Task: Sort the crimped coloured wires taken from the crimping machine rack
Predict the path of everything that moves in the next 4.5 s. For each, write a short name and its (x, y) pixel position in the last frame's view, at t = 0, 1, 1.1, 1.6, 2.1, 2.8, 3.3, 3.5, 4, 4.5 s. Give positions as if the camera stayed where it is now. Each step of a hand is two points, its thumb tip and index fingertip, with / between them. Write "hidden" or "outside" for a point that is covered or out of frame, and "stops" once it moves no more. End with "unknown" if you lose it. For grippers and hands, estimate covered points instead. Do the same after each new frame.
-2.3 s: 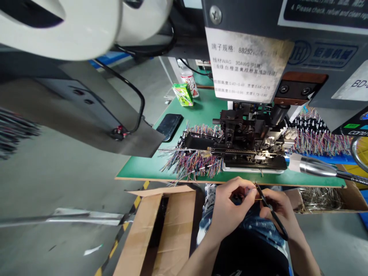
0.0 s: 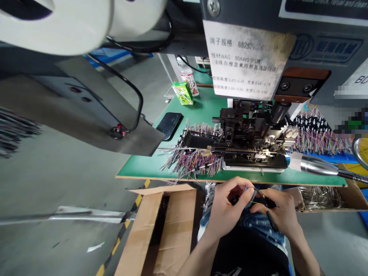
black scissors: (268, 205) (268, 210) (267, 210) (275, 211) (271, 202) (305, 180) (308, 174) stops
multicoloured wire harness with black sleeve: (250, 195) (251, 195) (250, 196) (253, 197) (246, 193) (242, 195) (238, 181) (238, 181) (234, 180) (235, 180)
left hand: (253, 188)/(253, 195) (254, 178)/(250, 182) (253, 179)/(250, 181) (249, 182)/(245, 173) (241, 174)/(235, 165) (237, 172)/(229, 161) (228, 162)/(220, 156) (222, 159)/(214, 154) (217, 158)/(208, 154) (217, 157)/(209, 154)
right hand: (249, 203)/(254, 208) (246, 209)/(253, 201) (246, 212)/(253, 205) (258, 209)/(262, 210) (266, 199)/(267, 189) (297, 179)/(292, 175) (263, 194)/(255, 193) (267, 194)/(258, 192) (271, 198)/(262, 194) (266, 210)/(261, 204)

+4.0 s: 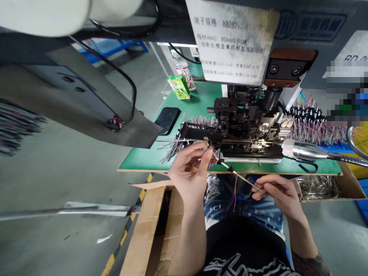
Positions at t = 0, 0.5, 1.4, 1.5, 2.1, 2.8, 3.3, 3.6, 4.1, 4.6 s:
multicoloured wire harness with black sleeve: (230, 169) (230, 169) (231, 169) (232, 169) (234, 169) (239, 177) (244, 182) (244, 182) (244, 181) (240, 178)
left hand: (213, 148)/(203, 145) (213, 147)/(205, 145) (213, 149)/(206, 145) (214, 149)/(206, 145) (215, 151)/(207, 146) (227, 158)/(220, 149) (236, 160)/(229, 151) (236, 159)/(230, 154) (234, 158)/(231, 155) (233, 155)/(225, 151)
right hand: (265, 186)/(257, 182) (261, 196)/(256, 191) (258, 197)/(254, 194) (257, 198)/(255, 195) (260, 191)/(260, 190) (255, 200)/(257, 193) (256, 205)/(259, 201) (256, 206)/(259, 202) (256, 206)/(260, 203) (259, 201)/(258, 198)

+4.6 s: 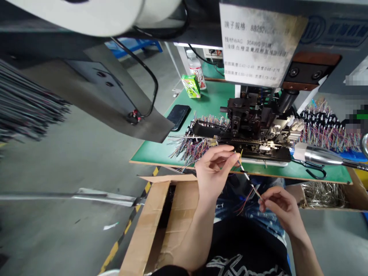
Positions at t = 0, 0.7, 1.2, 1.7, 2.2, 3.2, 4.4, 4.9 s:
multicoloured wire harness with black sleeve: (247, 177) (241, 171) (240, 171) (242, 173) (245, 178) (245, 173) (245, 172) (248, 176)
left hand: (242, 153)/(234, 149) (231, 147)/(224, 144) (231, 146)/(224, 144) (234, 150)/(227, 147) (239, 152)/(231, 147) (239, 149)/(230, 146) (236, 149)/(229, 146) (238, 154)/(234, 149)
right hand: (265, 202)/(263, 199) (267, 209)/(263, 198) (268, 211)/(264, 200) (269, 200)/(266, 200) (280, 193)/(265, 202) (267, 206)/(267, 202) (273, 202)/(272, 197) (271, 196)/(271, 193)

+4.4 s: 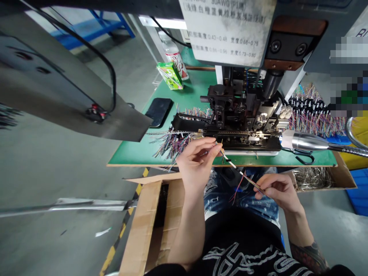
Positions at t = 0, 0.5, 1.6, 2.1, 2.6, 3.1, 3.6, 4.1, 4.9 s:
multicoloured wire harness with black sleeve: (234, 166) (238, 171) (238, 171) (237, 169) (238, 170) (238, 170) (238, 170) (242, 169) (238, 170)
left hand: (223, 143)/(215, 141) (226, 148)/(221, 143) (229, 147)/(222, 144) (228, 147)/(221, 144) (227, 147)/(220, 143) (227, 147)/(220, 144) (227, 146)/(220, 143) (231, 149)/(226, 146) (228, 150)/(222, 147)
right hand: (264, 194)/(263, 188) (262, 188)/(261, 185) (260, 186)/(260, 178) (260, 181)/(262, 180) (261, 178)/(265, 179) (265, 175)/(271, 179) (261, 179)/(263, 179) (267, 189)/(267, 193) (256, 195)/(257, 198)

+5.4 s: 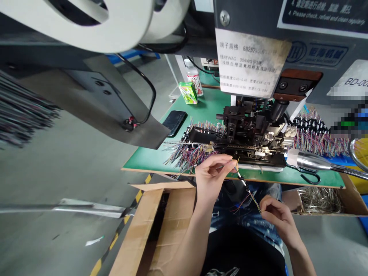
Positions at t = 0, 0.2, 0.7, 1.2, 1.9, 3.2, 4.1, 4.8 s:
multicoloured wire harness with black sleeve: (244, 184) (245, 184) (248, 185) (254, 188) (255, 195) (256, 189) (257, 174) (256, 172)
left hand: (236, 162)/(232, 159) (236, 163)/(231, 159) (243, 165)/(238, 159) (245, 177)/(250, 170) (257, 176)/(252, 182) (262, 200)/(258, 206) (262, 178)/(260, 186) (257, 176)/(259, 177)
right hand: (261, 212)/(262, 216) (261, 212)/(263, 216) (263, 203)/(264, 193) (257, 196)/(252, 196) (257, 201)/(256, 204) (264, 182)/(258, 173) (260, 165)/(261, 164) (259, 165)/(258, 162)

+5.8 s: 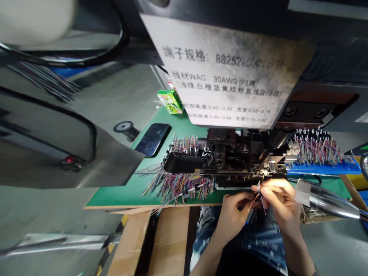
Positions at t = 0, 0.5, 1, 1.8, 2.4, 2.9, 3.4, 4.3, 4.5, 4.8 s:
left hand: (258, 200)/(262, 200) (257, 196)/(261, 200) (256, 197)/(260, 199) (259, 212)/(261, 221) (261, 203)/(260, 209) (264, 203)/(261, 210) (261, 210)/(257, 223) (259, 198)/(262, 205) (259, 198)/(261, 206) (255, 204)/(259, 210)
right hand: (263, 187)/(259, 190) (259, 183)/(256, 182) (259, 182)/(256, 182) (259, 192)/(259, 196) (261, 186)/(257, 183) (259, 186)/(256, 183) (258, 192)/(254, 195) (259, 183)/(254, 180) (260, 183)/(255, 181) (258, 188)/(254, 188)

